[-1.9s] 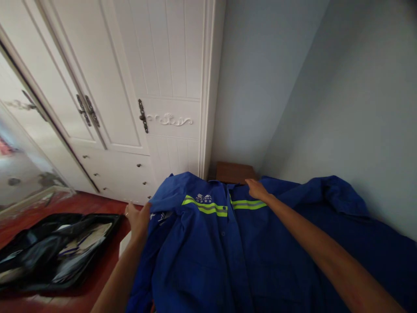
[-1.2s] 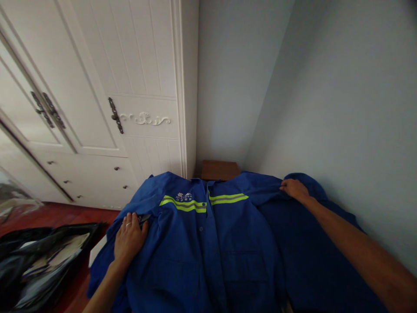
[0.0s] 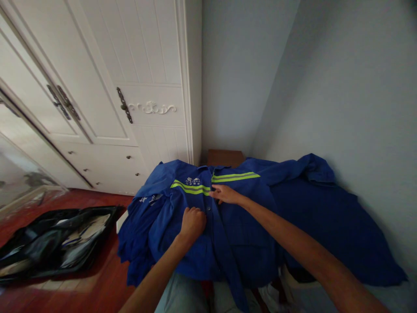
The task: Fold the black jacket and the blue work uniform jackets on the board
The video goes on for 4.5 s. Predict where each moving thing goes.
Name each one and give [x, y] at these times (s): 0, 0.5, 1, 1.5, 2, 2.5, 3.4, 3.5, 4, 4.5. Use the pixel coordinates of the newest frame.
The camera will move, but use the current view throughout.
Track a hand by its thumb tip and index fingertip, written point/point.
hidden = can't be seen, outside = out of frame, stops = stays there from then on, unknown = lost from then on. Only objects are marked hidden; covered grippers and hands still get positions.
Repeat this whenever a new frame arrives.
blue work jacket with neon reflective stripes: [216, 214] [214, 214] [217, 221] [215, 220] [214, 222] [214, 223] [215, 218] [216, 219] [215, 216] [218, 220]
left hand: [204, 215]/[203, 221] [162, 255]/[149, 256] [160, 281]/[155, 297] [150, 277]/[157, 275] [141, 282]/[153, 282] [152, 278]/[154, 284] [201, 256]/[199, 238] [201, 256]/[199, 237] [203, 291]/[197, 280] [207, 285]/[207, 282]
right hand: [212, 193]/[209, 188] [198, 186]/[194, 179] [197, 189]/[198, 181] [179, 218]/[178, 202] [196, 209]/[195, 201] [193, 207]/[190, 209] [221, 232]/[215, 224] [219, 235]/[213, 225] [232, 278]/[229, 252] [224, 265]/[223, 247]

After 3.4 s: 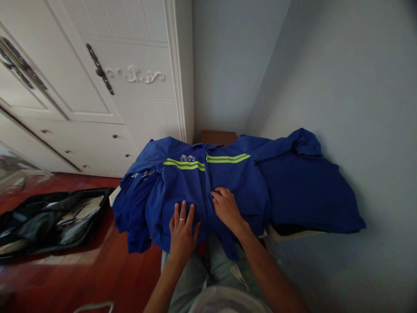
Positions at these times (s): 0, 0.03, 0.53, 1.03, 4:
left hand: [195, 222]/[193, 207] [195, 221]/[193, 206] [198, 249]/[192, 242] [202, 245]/[202, 243] unknown
right hand: [214, 201]/[209, 194] [212, 203]/[206, 195] [224, 236]/[221, 217] [217, 226]/[216, 212] [211, 203]/[209, 189]

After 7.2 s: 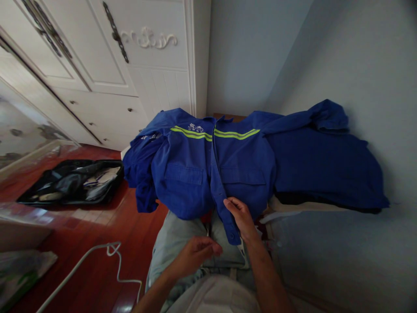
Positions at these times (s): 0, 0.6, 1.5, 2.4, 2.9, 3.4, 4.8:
left hand: [217, 246]/[221, 253] [212, 196]/[203, 191] [199, 197]/[200, 200] [196, 198]/[202, 196] [205, 197]/[207, 195] [205, 193]/[206, 190] [207, 187]/[204, 193]
right hand: [224, 200]/[224, 207] [231, 204]/[233, 214] [219, 214]/[214, 214] [219, 202]/[217, 197] [216, 197]/[213, 197] [218, 198]/[216, 200] [212, 187]/[213, 194]

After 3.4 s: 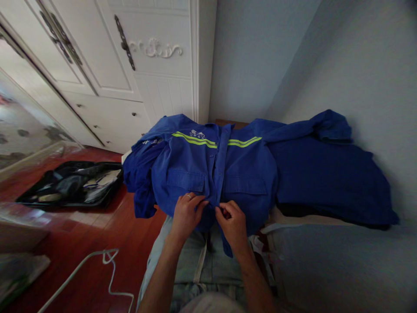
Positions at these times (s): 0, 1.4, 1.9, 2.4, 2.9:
left hand: [205, 201]/[206, 198] [207, 195]/[204, 201] [213, 210]/[216, 197] [211, 201]/[211, 203] [211, 204]/[212, 212]
right hand: [219, 207]/[216, 209] [212, 195]/[213, 203] [217, 197]/[216, 204] [221, 198]/[219, 202] [219, 205]/[215, 202]

